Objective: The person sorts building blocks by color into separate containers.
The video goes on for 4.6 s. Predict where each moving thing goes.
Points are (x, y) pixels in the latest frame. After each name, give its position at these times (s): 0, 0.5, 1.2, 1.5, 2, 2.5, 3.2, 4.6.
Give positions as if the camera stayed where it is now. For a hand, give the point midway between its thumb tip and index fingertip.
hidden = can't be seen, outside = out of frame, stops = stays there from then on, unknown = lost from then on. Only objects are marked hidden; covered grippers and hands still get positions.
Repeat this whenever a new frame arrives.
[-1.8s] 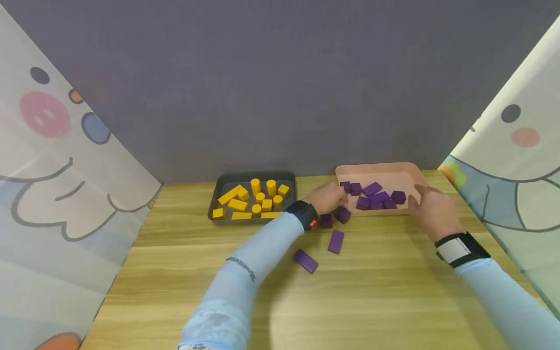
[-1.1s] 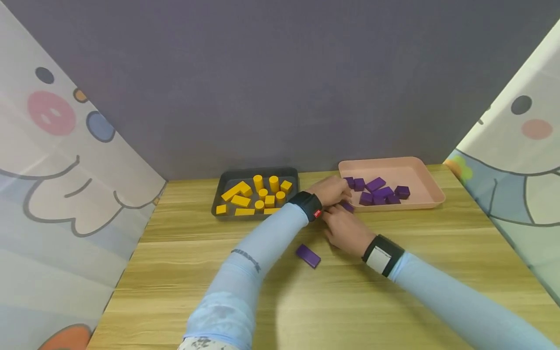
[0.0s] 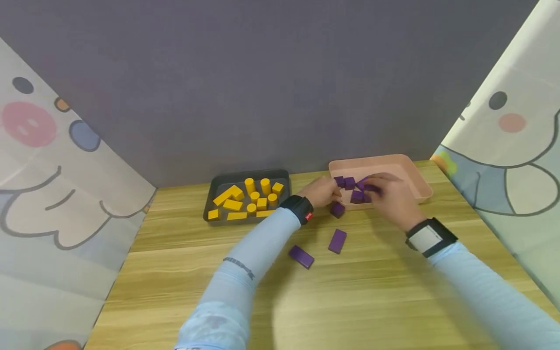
short purple rectangular block: (371, 188) (415, 188) (411, 189) stops
long flat purple block: (301, 257) (301, 257) (301, 257) (301, 257) (301, 257) (297, 256) hidden (384, 165)
right hand: (371, 189) (416, 187) (415, 190) (417, 185) (337, 232) (292, 263) (311, 279) (389, 165)

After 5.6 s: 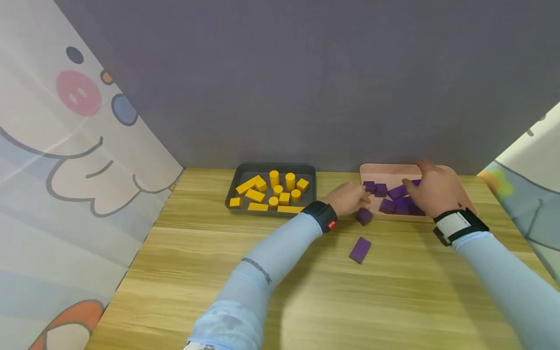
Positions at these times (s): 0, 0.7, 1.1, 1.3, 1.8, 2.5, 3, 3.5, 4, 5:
long flat purple block: (361, 250) (358, 254) (360, 256) (360, 261) (361, 266) (420, 185) (444, 174) (442, 183) (440, 187) (444, 190)
right hand: (416, 174) (353, 263) (352, 268) (355, 271) (360, 274) (416, 186) (444, 177) (450, 186) (453, 187) (360, 242)

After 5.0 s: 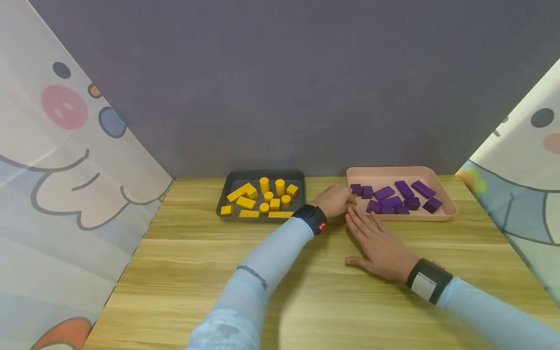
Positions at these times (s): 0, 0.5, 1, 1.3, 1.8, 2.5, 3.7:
purple cube block: hidden hidden (355, 240) (360, 244) (378, 181) (380, 174) (378, 180)
right hand: (349, 242) (349, 244) (356, 247) (358, 247) (378, 186) (381, 176) unknown

